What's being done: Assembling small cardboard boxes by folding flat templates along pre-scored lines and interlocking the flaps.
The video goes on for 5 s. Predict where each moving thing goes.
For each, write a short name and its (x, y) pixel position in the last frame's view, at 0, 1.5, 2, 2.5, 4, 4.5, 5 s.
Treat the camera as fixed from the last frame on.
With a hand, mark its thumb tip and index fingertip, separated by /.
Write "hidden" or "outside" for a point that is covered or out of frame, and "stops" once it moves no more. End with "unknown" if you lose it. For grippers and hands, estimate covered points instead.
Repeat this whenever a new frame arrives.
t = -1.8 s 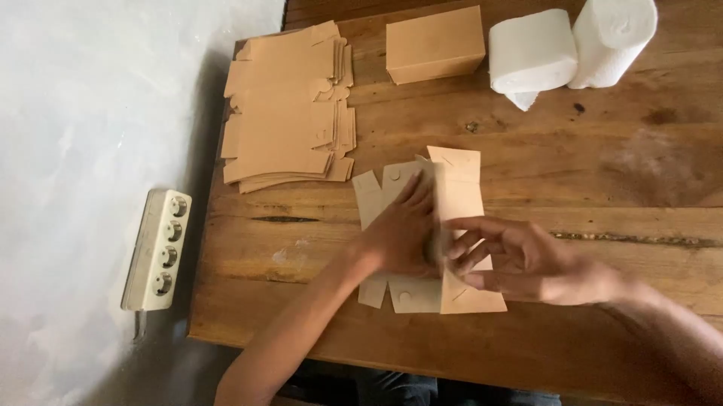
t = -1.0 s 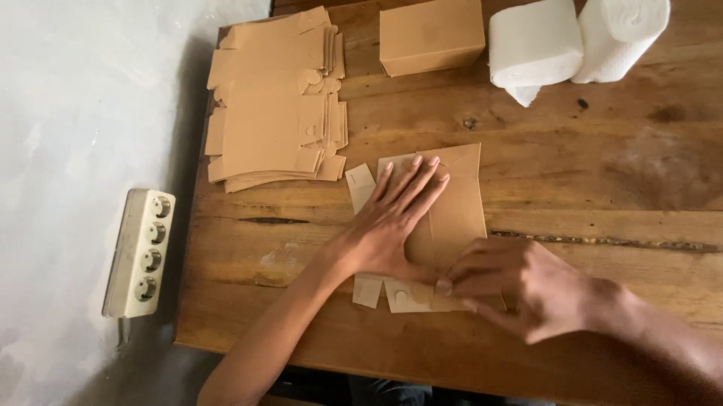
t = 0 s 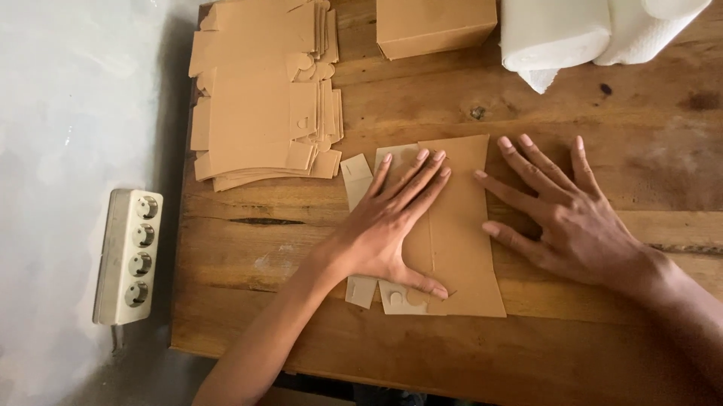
flat cardboard box template: (427, 229) (439, 241) stops
left hand: (443, 298)/(446, 170) (463, 304)/(464, 183) (465, 306)/(465, 184) stops
right hand: (490, 235)/(476, 173) (501, 201)/(530, 123) (496, 245)/(520, 131) (489, 299)/(500, 155) (489, 282)/(506, 147) (489, 275)/(507, 147) (493, 227)/(505, 150)

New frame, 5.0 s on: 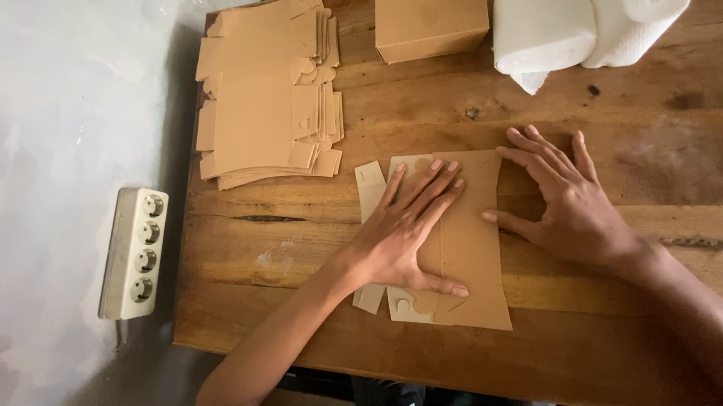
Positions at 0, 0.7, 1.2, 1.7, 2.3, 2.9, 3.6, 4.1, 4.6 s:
flat cardboard box template: (436, 239) (436, 238) (437, 238) (437, 238) (437, 238) (437, 238) (435, 237) (436, 235) (464, 236)
left hand: (464, 298)/(461, 180) (464, 298)/(461, 180) (464, 298)/(461, 180) (464, 299)/(461, 180) (464, 298)/(462, 179) (464, 298)/(461, 181) (414, 197)/(393, 169) (414, 200)/(406, 201) (447, 243)/(495, 234)
right hand: (487, 221)/(498, 147) (485, 236)/(497, 141) (489, 294)/(494, 149) (480, 248)/(498, 142) (489, 192)/(507, 137) (483, 273)/(497, 149) (485, 291)/(479, 172) (489, 281)/(481, 169) (543, 215)/(516, 198)

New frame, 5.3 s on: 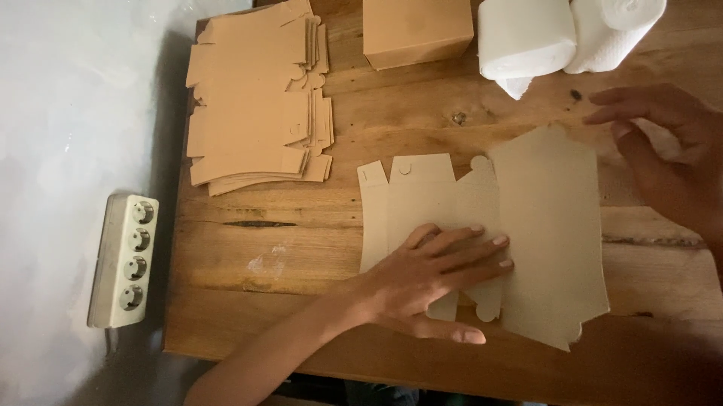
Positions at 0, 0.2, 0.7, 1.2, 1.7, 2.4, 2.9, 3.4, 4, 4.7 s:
flat cardboard box template: (480, 237) (485, 239) (480, 241) (480, 240) (463, 239) (481, 249) (486, 247) stops
left hand: (477, 343)/(510, 267) (473, 340)/(508, 260) (384, 198)/(357, 161) (371, 215)/(348, 194) (362, 166)/(355, 150) (437, 242)/(440, 178) (418, 200)/(415, 187) (429, 256)/(423, 162) (430, 275)/(429, 168) (422, 201)/(422, 163)
right hand: (625, 123)/(594, 121) (637, 110)/(609, 108) (503, 227)/(487, 208) (494, 222)/(479, 206) (478, 238)/(463, 207) (524, 176)/(536, 125) (459, 256)/(447, 191) stops

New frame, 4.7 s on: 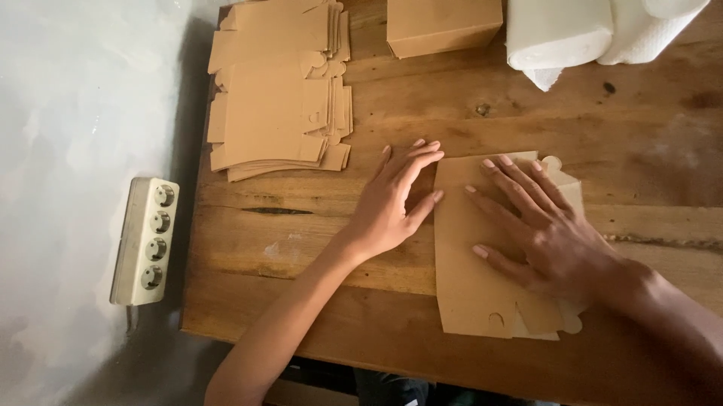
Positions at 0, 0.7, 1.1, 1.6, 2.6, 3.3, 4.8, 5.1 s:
flat cardboard box template: (506, 245) (508, 245) (508, 244) (509, 243) (513, 235) (518, 225) stops
left hand: (440, 194)/(442, 155) (451, 273)/(455, 164) (449, 304)/(458, 168) (451, 239)/(448, 155) (461, 246)/(457, 137) (461, 272)/(468, 151) (463, 235)/(464, 149) (463, 268)/(470, 154)
right hand: (478, 250)/(468, 185) (478, 250)/(468, 187) (477, 250)/(469, 186) (478, 247)/(470, 186) (494, 223)/(476, 177) (505, 207)/(491, 164) stops

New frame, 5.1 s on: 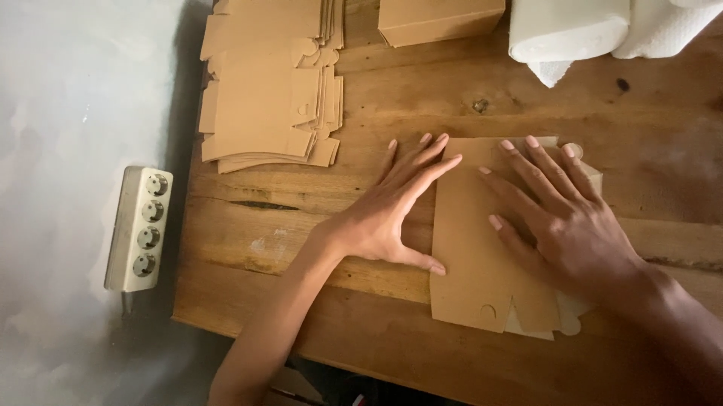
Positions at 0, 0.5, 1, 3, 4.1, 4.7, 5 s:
flat cardboard box template: (511, 235) (511, 234) (499, 228) (456, 222) (426, 206) (427, 192) (435, 179)
left hand: (446, 276)/(459, 157) (450, 230)/(453, 151) (484, 205)/(467, 145) outside (464, 293)/(463, 274) (449, 242)/(455, 242) (486, 210)/(495, 213)
right hand: (495, 219)/(483, 169) (494, 217)/(483, 171) (615, 139)/(602, 107) (586, 205)/(552, 199) (579, 242)/(542, 214) (519, 253)/(530, 249) (521, 230)/(525, 221)

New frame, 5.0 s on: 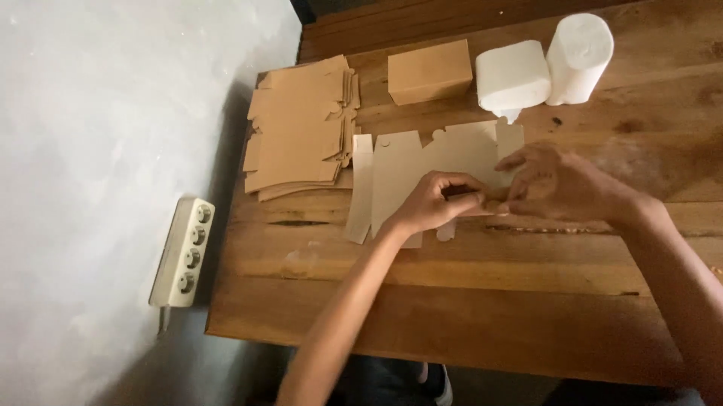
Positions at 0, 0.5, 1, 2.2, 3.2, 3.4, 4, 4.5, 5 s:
flat cardboard box template: (438, 180) (444, 172) (441, 171) (438, 170) (440, 171) (439, 172) (443, 173) (451, 174) (418, 175)
left hand: (483, 198)/(490, 200) (490, 193)/(491, 202) (486, 194)/(486, 200) (486, 194)/(492, 197) (488, 195)/(493, 196) (487, 194)/(494, 196) (492, 221)/(494, 217) (421, 224)/(413, 235) (353, 193)/(351, 209)
right hand: (512, 215)/(514, 208) (513, 207)/(504, 189) (509, 203)/(503, 195) (508, 208)/(508, 203) (500, 208)/(495, 200) (502, 211)/(492, 170) (530, 223)/(514, 185) (540, 193)/(518, 212) (476, 264)/(446, 263)

